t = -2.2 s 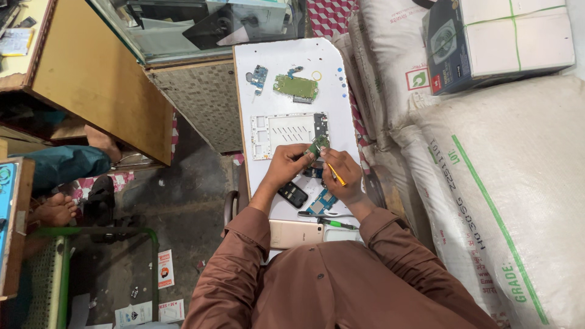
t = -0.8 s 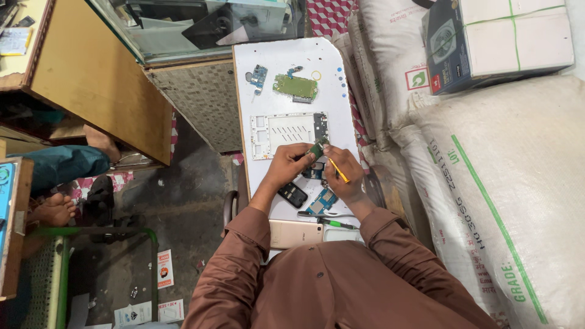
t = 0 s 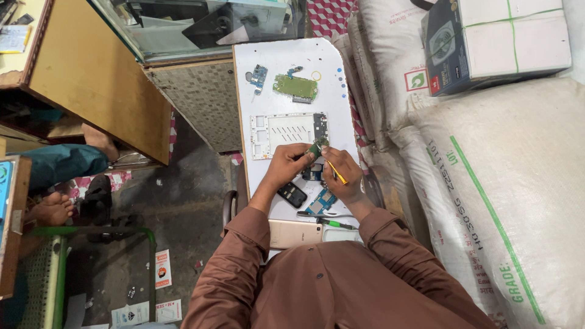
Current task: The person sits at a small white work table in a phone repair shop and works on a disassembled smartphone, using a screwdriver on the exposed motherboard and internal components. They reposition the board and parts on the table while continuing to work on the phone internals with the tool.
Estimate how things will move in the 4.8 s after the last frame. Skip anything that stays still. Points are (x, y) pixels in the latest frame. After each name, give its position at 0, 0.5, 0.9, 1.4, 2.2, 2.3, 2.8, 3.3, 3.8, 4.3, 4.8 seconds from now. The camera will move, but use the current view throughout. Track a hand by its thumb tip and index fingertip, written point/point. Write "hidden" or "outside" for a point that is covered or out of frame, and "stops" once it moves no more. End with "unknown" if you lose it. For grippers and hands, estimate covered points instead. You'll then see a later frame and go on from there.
yellow-handled screwdriver: (336, 172) (338, 169) (338, 169) (339, 170) (340, 171) (341, 172) (349, 164) (342, 169) (339, 172) (343, 167) (338, 171)

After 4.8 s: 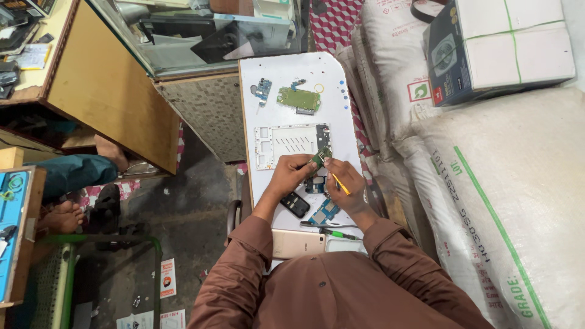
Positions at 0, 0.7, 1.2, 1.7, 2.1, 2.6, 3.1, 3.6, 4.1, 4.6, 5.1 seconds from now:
right hand: (332, 172)/(327, 161) (333, 170)/(330, 161) (328, 172)/(325, 161) (326, 171)/(323, 158) (327, 172)/(324, 161) (327, 174)/(322, 165) (323, 179)/(318, 170) (324, 180)/(318, 171) (326, 177)/(321, 167) (329, 174)/(325, 165) (332, 173)/(328, 162)

